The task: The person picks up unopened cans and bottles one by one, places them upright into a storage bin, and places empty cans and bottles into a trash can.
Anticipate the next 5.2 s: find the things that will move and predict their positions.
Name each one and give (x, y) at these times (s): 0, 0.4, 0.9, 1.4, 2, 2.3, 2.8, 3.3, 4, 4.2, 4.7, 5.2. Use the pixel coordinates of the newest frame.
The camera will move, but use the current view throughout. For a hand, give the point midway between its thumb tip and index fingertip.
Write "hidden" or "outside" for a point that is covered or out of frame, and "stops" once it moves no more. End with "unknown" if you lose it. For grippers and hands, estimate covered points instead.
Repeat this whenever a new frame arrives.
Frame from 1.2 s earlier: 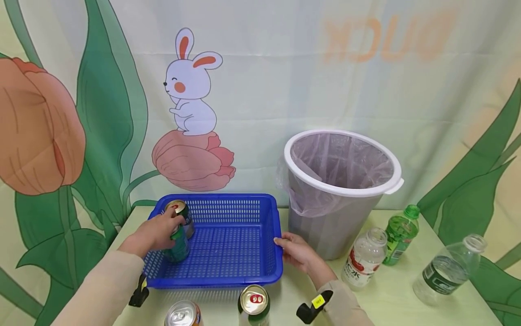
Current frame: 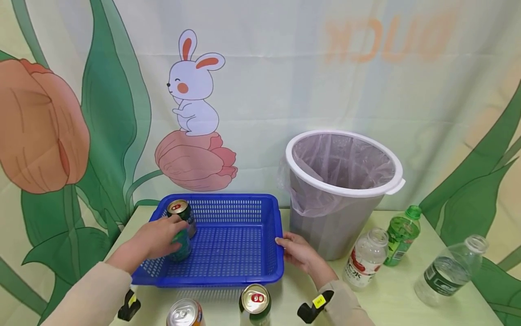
left hand: (188, 229) (190, 234) (194, 241) (194, 253) (195, 266) (202, 271) (208, 283) (208, 294) (206, 305) (206, 307) (206, 313) (207, 312)

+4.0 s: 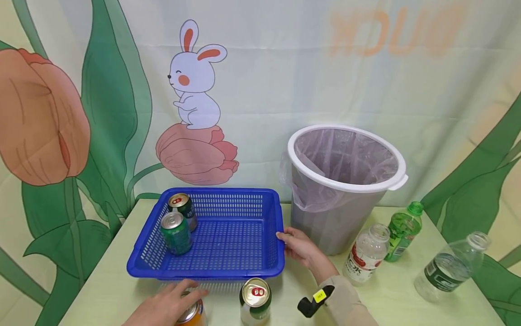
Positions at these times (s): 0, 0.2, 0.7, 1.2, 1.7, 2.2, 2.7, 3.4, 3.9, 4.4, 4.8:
orange soda can: (191, 315) (191, 315) (192, 318) (193, 317) (194, 317) (194, 316) (192, 315) (186, 313) (177, 305) (163, 289) (159, 276)
left hand: (207, 299) (207, 300) (207, 306) (208, 305) (208, 306) (209, 304) (207, 305) (202, 303) (191, 293) (173, 277) (168, 263)

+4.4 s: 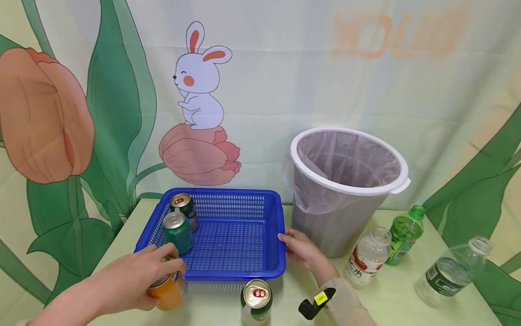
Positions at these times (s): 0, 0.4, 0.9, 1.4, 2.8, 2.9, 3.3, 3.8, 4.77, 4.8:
orange soda can: (167, 288) (162, 275) (159, 258) (162, 249) (171, 252) (171, 252) (171, 253) (173, 253) stops
left hand: (175, 277) (170, 263) (167, 246) (170, 238) (180, 240) stops

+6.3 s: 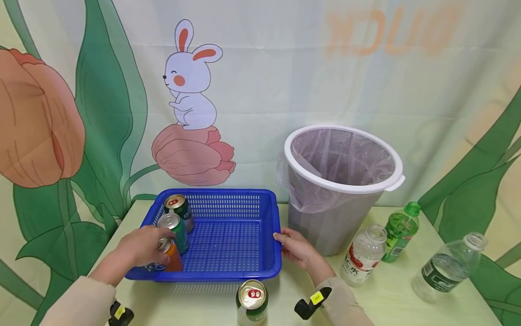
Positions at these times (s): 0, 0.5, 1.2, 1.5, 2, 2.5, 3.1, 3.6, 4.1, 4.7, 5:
left hand: (177, 240) (178, 231) (191, 241) (196, 245) (211, 257) (230, 271) (248, 289) (255, 294) (255, 294) (255, 298) (255, 299)

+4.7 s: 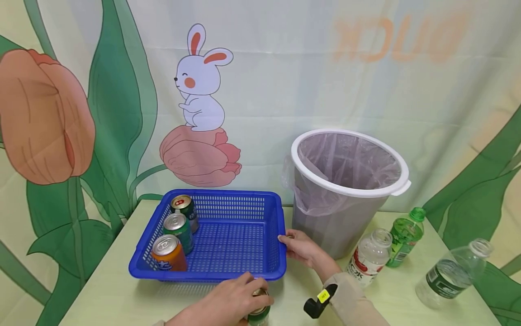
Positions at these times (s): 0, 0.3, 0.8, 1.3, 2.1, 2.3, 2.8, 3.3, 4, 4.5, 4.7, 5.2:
green and white can with gold top: (258, 310) (258, 310) (259, 311) (258, 312) (257, 315) (256, 315) (251, 312) (251, 303) (249, 287) (242, 276) (236, 269) (226, 254)
left hand: (259, 299) (259, 300) (260, 301) (260, 304) (260, 310) (259, 310) (250, 304) (249, 292) (248, 278) (241, 265) (237, 259) (227, 243)

